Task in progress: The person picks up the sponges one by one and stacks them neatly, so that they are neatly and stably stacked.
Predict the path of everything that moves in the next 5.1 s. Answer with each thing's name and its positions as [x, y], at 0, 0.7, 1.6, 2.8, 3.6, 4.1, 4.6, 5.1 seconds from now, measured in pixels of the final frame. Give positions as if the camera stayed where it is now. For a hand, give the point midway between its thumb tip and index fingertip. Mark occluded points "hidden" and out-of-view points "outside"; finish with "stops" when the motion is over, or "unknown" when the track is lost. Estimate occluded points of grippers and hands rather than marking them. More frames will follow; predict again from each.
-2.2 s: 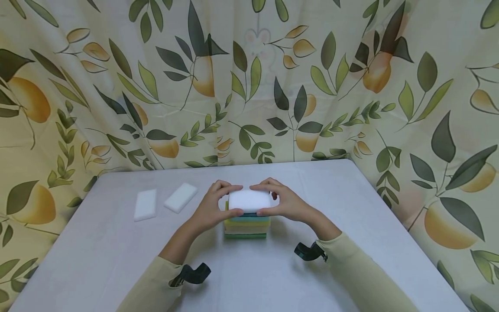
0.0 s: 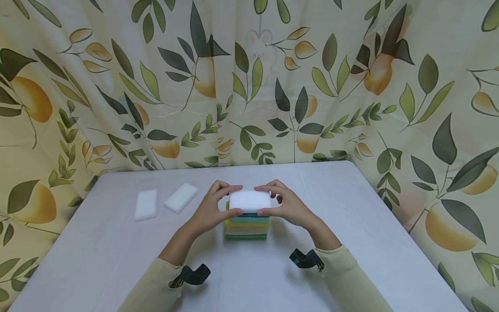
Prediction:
white rectangular sponge: [181, 198] hidden [182, 196] [183, 195] [183, 190] [188, 182] [199, 175] [206, 174]
left hand: [252, 199] [215, 185] [187, 196] [188, 197] [189, 190] [195, 184] [206, 178] [213, 176]

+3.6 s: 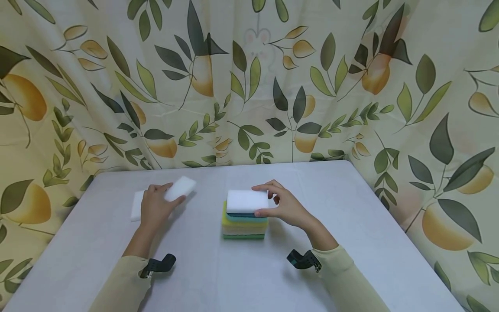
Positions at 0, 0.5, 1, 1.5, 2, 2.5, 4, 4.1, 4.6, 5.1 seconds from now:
white rectangular sponge: [180, 190] [185, 182] [196, 175] [203, 174] [212, 176] [222, 178] [246, 190] [246, 190] [247, 193] [247, 194]
left hand: [186, 190] [193, 183] [203, 177] [211, 176] [219, 179] [230, 181] [252, 191] stops

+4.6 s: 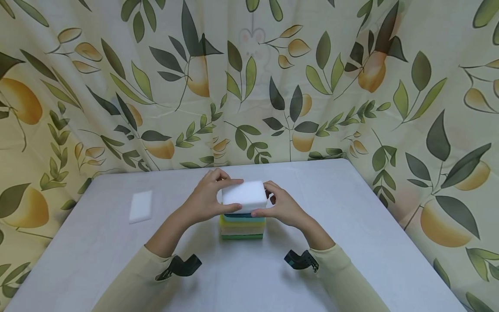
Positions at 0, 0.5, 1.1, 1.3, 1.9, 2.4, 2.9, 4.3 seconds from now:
left hand: [251, 194] [251, 194] [252, 195] [252, 196] [252, 196] [252, 196] [246, 195] [146, 206]

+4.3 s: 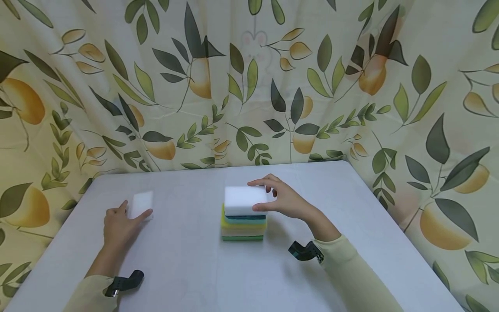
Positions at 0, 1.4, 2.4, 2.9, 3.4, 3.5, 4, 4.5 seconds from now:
white rectangular sponge: [141, 205] [152, 200] [168, 191] [175, 187] [188, 181] [191, 179] [205, 173] [215, 171]
left hand: [147, 206] [159, 204] [175, 192] [183, 189] [196, 184] [197, 183] [210, 176] [219, 175]

